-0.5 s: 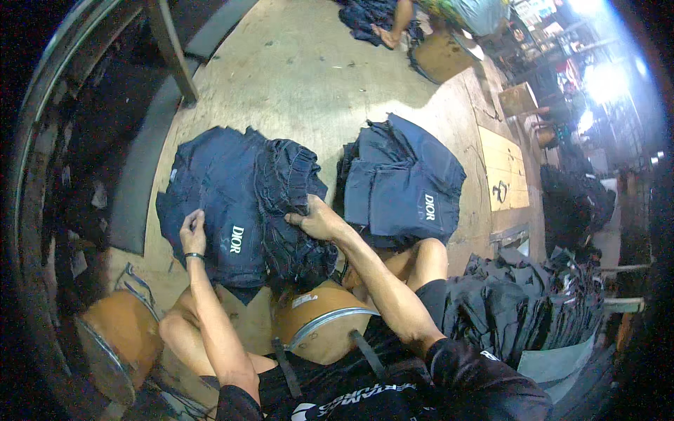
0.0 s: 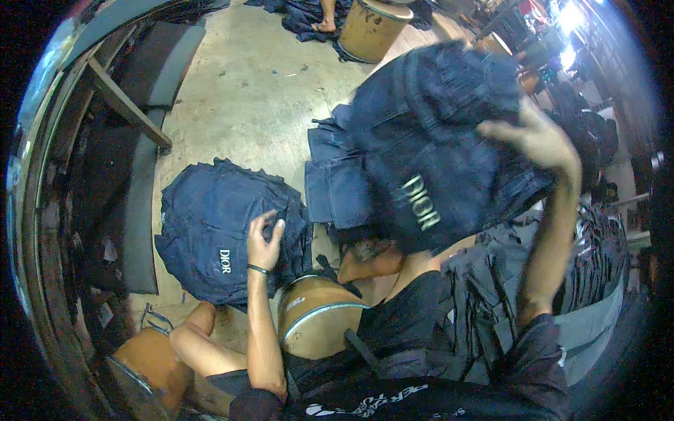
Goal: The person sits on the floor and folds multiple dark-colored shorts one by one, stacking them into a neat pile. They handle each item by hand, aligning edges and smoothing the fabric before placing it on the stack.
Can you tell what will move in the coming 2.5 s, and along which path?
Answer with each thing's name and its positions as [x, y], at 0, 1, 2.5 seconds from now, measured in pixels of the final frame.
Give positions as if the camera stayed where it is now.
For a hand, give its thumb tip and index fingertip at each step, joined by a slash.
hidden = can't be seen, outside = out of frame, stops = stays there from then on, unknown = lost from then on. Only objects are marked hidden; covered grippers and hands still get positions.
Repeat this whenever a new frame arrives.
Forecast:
navy DIOR shorts: [437, 147] [374, 178] [371, 173]
navy DIOR shorts: [226, 226] [226, 226] [257, 222]
left hand: [281, 225]/[273, 213] [380, 206]/[370, 169] [237, 233]/[233, 240]
right hand: [475, 130]/[468, 94] [422, 163]/[437, 149] [275, 208]/[279, 196]

